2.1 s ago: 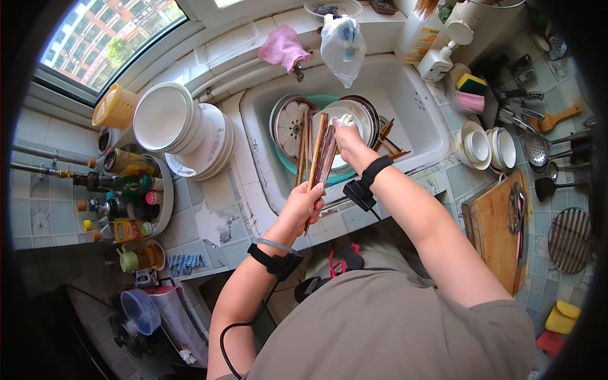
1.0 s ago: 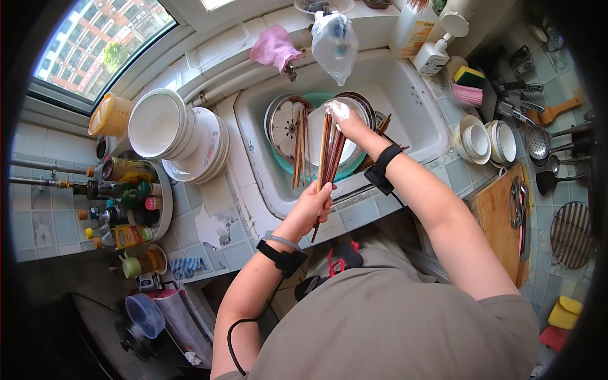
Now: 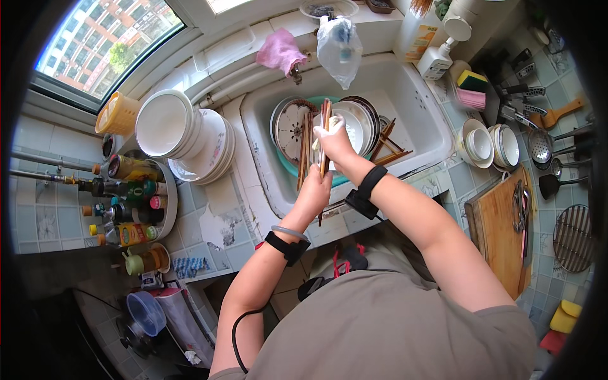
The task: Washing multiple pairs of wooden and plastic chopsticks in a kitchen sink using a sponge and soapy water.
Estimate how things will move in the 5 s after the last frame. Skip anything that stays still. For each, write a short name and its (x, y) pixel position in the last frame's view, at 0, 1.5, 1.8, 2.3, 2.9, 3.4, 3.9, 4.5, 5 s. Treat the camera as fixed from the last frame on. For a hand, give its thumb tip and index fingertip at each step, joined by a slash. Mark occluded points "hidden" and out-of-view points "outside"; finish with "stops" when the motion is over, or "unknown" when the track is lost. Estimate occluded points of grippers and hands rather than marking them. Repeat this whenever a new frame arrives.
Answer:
soapy pale yellow sponge cloth: (331, 126) (334, 131) (334, 121) (324, 140) (342, 120) (332, 140) (344, 128) (334, 135) (332, 126)
left hand: (329, 172)/(323, 172) (319, 188)/(314, 175) (331, 176)/(332, 173) (324, 175)/(322, 173) (321, 191)/(320, 190) (320, 174)/(312, 156) (326, 185)/(317, 161) (328, 177)/(322, 165) (329, 170)/(336, 177)
right hand: (316, 129)/(330, 117) (330, 125)/(337, 121) (337, 107)/(333, 112) (318, 134)/(338, 118) (330, 122)/(328, 122) (326, 125)/(324, 129) (337, 114)/(336, 115) (332, 129)/(349, 116) (333, 114)/(331, 116)

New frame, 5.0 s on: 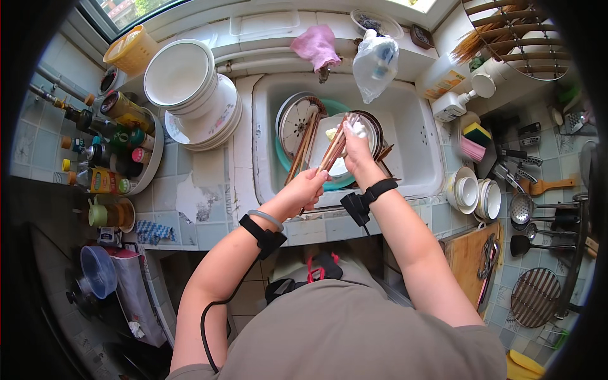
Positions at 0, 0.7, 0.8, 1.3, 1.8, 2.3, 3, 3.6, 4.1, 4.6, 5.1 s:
soapy pale yellow sponge cloth: (340, 132) (344, 133) (342, 129) (339, 142) (354, 155) (330, 151) (337, 138) (350, 152) (346, 146) (344, 147) (364, 172)
left hand: (328, 173)/(331, 182) (327, 181)/(332, 181) (327, 179)/(335, 183) (326, 186)/(320, 186) (313, 186)/(315, 164) (310, 188)/(322, 159) (327, 182)/(326, 185) (313, 192)/(308, 176) (323, 186)/(322, 176) (305, 196)/(314, 171) (301, 172)/(290, 166)
right hand: (346, 122)/(342, 123) (354, 117)/(347, 119) (351, 118)/(346, 118) (337, 133)/(356, 123) (348, 122)/(344, 130) (334, 142)/(352, 132) (347, 122)/(346, 118) (347, 126)/(345, 125) (358, 127)/(362, 125) (352, 130)/(358, 127) (354, 148)/(351, 147)

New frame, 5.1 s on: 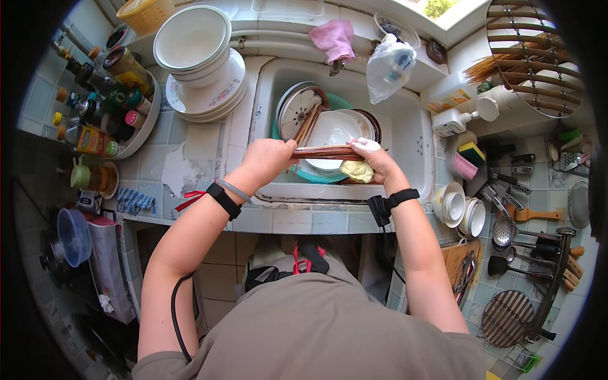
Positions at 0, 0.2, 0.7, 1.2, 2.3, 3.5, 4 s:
bundle of brown wooden chopsticks: (321, 153) (327, 145) (328, 137) (316, 144) (334, 140) (331, 155) (327, 152)
soapy pale yellow sponge cloth: (357, 170) (363, 169) (354, 178) (358, 180) (326, 145) (339, 137) (336, 139)
left hand: (296, 160)/(286, 152) (301, 149)/(296, 139) (347, 138)/(354, 149) (327, 156)/(329, 158) (309, 168)/(307, 162) (325, 180)/(321, 177) (303, 187)/(301, 183)
right hand: (351, 144)/(348, 143) (362, 146)/(362, 142) (361, 159)/(365, 153) (365, 164)/(372, 157) (316, 141)/(331, 137) (344, 122)/(343, 121) (334, 128)/(339, 126)

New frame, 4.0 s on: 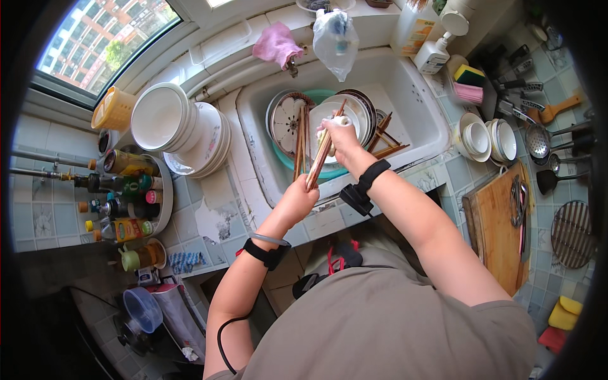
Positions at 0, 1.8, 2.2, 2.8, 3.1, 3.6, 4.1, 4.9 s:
bundle of brown wooden chopsticks: (324, 148) (328, 152) (323, 141) (313, 166) (306, 158) (304, 137) (307, 136) (307, 125)
soapy pale yellow sponge cloth: (330, 131) (332, 118) (323, 145) (362, 138) (355, 143) (395, 154) (412, 156) (430, 153)
left hand: (317, 190)/(315, 186) (331, 184)/(329, 173) (312, 174)/(306, 165) (293, 198)/(291, 181) (278, 171)/(281, 165) (290, 121)/(288, 123) (304, 115)/(301, 115) (386, 129)/(385, 127)
right hand: (321, 123)/(327, 118) (329, 109)/(331, 104) (309, 146)/(325, 131) (352, 124)/(354, 119) (351, 152)/(348, 128) (385, 156)/(388, 140) (402, 156)/(406, 142) (420, 154)/(423, 141)

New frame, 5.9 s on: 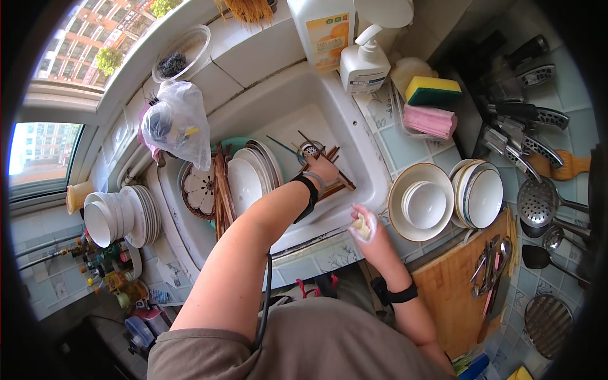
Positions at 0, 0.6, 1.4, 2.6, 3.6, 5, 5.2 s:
soapy pale yellow sponge cloth: (362, 226) (361, 226) (359, 225) (357, 224) (285, 221) (232, 204) (229, 204)
bundle of wooden and blue plastic chopsticks: (321, 161) (330, 161) (323, 156) (322, 169) (198, 194) (220, 215) (214, 216)
left hand: (325, 181)/(323, 176) (324, 171)/(320, 172) (328, 163)/(324, 167) (315, 187)/(311, 182) (210, 209)/(212, 201) (228, 240)/(225, 232) (225, 243)/(226, 238)
right hand: (352, 229)/(356, 208) (350, 230)/(353, 207) (349, 230)/(353, 209) (346, 227)/(351, 205) (289, 197)/(281, 199) (214, 198)/(218, 189) (210, 198)/(218, 189)

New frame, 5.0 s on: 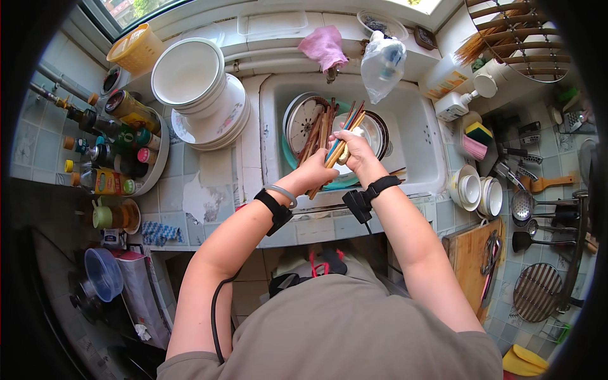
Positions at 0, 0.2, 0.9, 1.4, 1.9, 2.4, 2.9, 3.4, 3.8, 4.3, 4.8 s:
soapy pale yellow sponge cloth: (350, 144) (343, 144) (348, 137) (372, 137) (369, 155) (366, 157) (414, 142) (433, 126) (449, 101) (463, 75) (466, 70)
bundle of wooden and blue plastic chopsticks: (337, 147) (332, 145) (337, 149) (348, 156) (360, 159) (367, 148) (398, 142) (420, 114) (432, 87) (442, 66) (445, 60)
left hand: (336, 172)/(330, 166) (336, 173)/(331, 171) (327, 177)/(324, 172) (335, 182)/(334, 165) (333, 181)/(334, 174) (350, 172)/(345, 166) (383, 169)/(383, 168) (432, 128)/(424, 135) (451, 106)/(444, 104) (463, 80)/(457, 79) (466, 74)/(459, 72)
right hand: (337, 131)/(339, 127) (331, 130)/(333, 128) (351, 115)/(350, 121) (368, 122)/(365, 127) (369, 139)/(371, 138) (365, 137)/(364, 140) (437, 126)/(416, 122) (436, 121)/(433, 118) (460, 91)/(454, 94) (472, 54)/(469, 54) (470, 59)/(470, 58)

